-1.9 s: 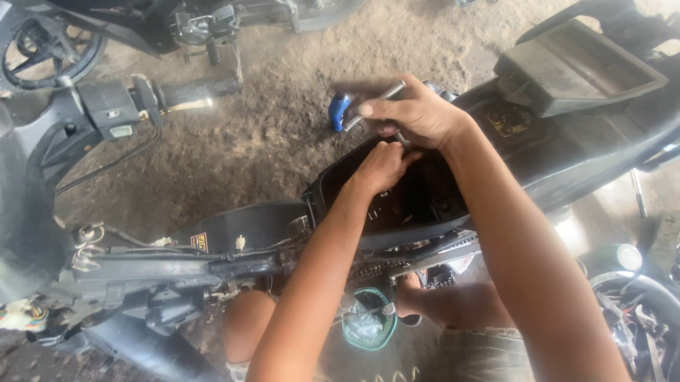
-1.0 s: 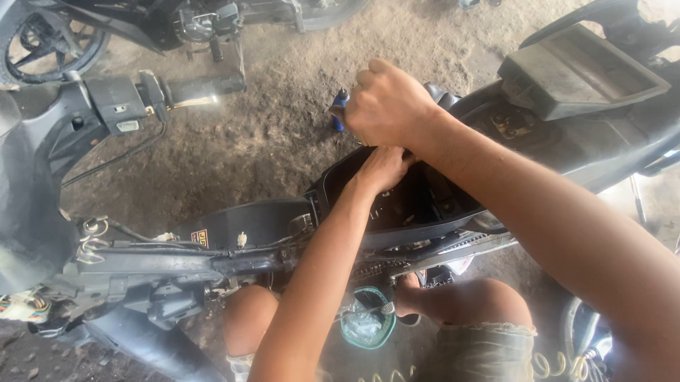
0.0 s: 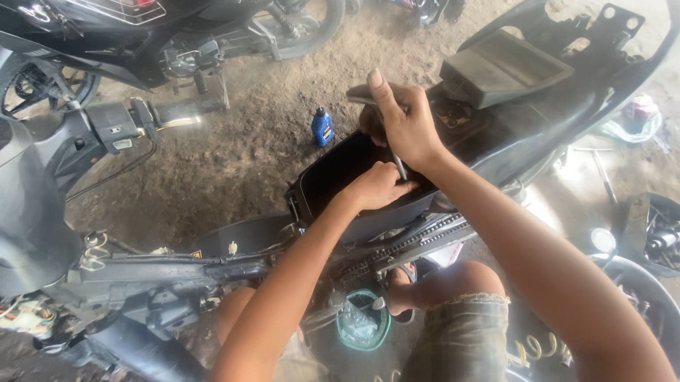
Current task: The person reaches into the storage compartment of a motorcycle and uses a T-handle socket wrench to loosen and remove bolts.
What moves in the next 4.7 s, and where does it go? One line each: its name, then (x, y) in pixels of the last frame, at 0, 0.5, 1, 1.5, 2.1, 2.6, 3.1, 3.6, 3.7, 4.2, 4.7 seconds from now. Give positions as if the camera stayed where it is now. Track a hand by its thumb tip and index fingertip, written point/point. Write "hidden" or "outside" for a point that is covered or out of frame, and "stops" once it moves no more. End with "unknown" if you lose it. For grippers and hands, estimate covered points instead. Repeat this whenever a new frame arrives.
metal T-handle socket wrench: (389, 140) (385, 157) (378, 157) (386, 151) (395, 144) (351, 154) (387, 160) (355, 149) (351, 153) (399, 163) (351, 189)
left hand: (416, 184)/(390, 193) (416, 190)/(406, 183) (414, 194)/(408, 184) (420, 194)/(405, 179) (408, 200)/(395, 170) (415, 193)/(407, 176) (414, 194)/(405, 184) (411, 196)/(400, 186) (410, 195)/(400, 186) (416, 193)/(412, 188) (370, 129)/(376, 126)
right hand: (373, 77)/(348, 96) (350, 111)/(344, 138) (338, 122)/(336, 137) (373, 141)/(372, 136) (390, 116)/(386, 124) (353, 173)/(336, 142) (341, 146)/(344, 171) (347, 169)/(335, 154) (350, 167)/(345, 150) (360, 133)/(364, 167) (337, 181)/(339, 171)

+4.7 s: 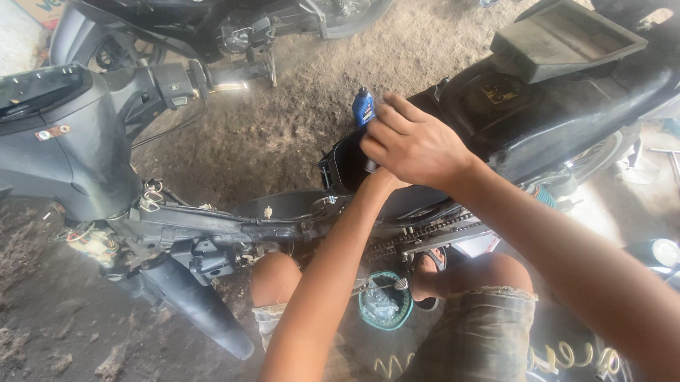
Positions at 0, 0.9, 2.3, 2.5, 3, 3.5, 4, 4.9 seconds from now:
metal T-handle socket wrench: (378, 154) (383, 154) hidden (420, 144) (420, 125) (421, 121) (423, 117) hidden
left hand: (403, 95)/(409, 93) (438, 176)/(428, 168) (450, 174)/(432, 148) (447, 172)/(430, 143) (449, 172)/(438, 173) (448, 172)/(447, 169) (452, 173)/(447, 169) (459, 176)/(452, 169)
right hand: (363, 141)/(367, 133) (372, 142)/(365, 132) (405, 136)/(411, 122) (376, 116)/(380, 146) (395, 111)/(389, 109) (418, 105)/(418, 113) (413, 76)/(420, 105) (428, 107)/(429, 113)

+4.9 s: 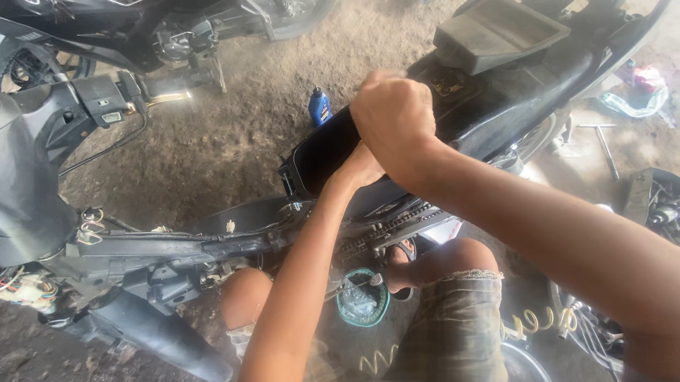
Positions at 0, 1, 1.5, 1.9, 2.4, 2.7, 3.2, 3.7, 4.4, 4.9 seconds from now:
metal T-handle socket wrench: hidden (351, 138) (376, 140) (358, 129) (357, 147) (358, 138) (361, 121) (358, 118) (368, 141) (371, 139)
left hand: (419, 169)/(411, 162) (413, 169)/(405, 161) (405, 165)/(395, 152) (394, 171)/(387, 159) (399, 173)/(395, 164) (409, 169)/(406, 161) (409, 166)/(397, 166) (400, 163)/(395, 165) (406, 166)/(399, 158) (407, 165)/(397, 151)
right hand: (381, 105)/(382, 111) (342, 123)/(337, 112) (328, 127)/(331, 146) (322, 121)/(324, 106) (335, 136)/(331, 124) (358, 120)/(371, 126) (332, 91)/(339, 111) (332, 107)/(339, 110) (318, 133)/(343, 133) (339, 142)/(308, 139)

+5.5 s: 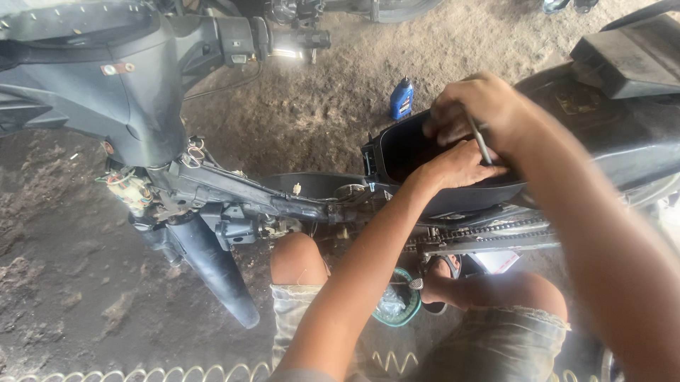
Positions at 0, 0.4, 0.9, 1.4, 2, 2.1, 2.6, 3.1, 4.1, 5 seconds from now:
metal T-handle socket wrench: (478, 138) (488, 123) (487, 123) (473, 141) (500, 145) (497, 140) (485, 113) (493, 101) (503, 108) (473, 132)
left hand: (502, 174)/(498, 168) (507, 172)/(487, 177) (502, 173)/(492, 173) (499, 176)/(499, 165) (503, 174)/(502, 173) (503, 174)/(506, 170) (494, 174)/(492, 172) (493, 172)/(493, 169) (490, 172)/(488, 171) (502, 174)/(504, 161)
right hand: (447, 98)/(439, 120) (477, 86)/(474, 89) (466, 93)/(452, 85) (452, 116)/(471, 117) (483, 99)/(499, 94) (498, 96)/(509, 103) (478, 79)/(465, 73) (510, 72)/(504, 53) (474, 81)/(463, 75) (449, 157)/(443, 113)

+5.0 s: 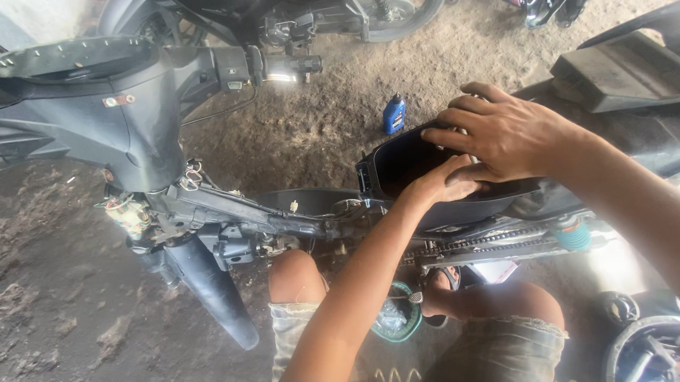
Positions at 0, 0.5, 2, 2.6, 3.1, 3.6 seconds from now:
metal T-handle socket wrench: (465, 146) hidden (475, 139) (439, 128) (481, 141) (463, 131)
left hand: (496, 185)/(497, 172) (502, 181)/(499, 179) (493, 187)/(495, 182) (491, 189)/(491, 185) (491, 186)/(485, 184) (464, 90)/(466, 109)
right hand: (443, 172)/(435, 130) (496, 103)/(502, 103) (461, 145)/(456, 104) (450, 121)/(470, 136) (453, 96)/(448, 89) (462, 152)/(468, 123)

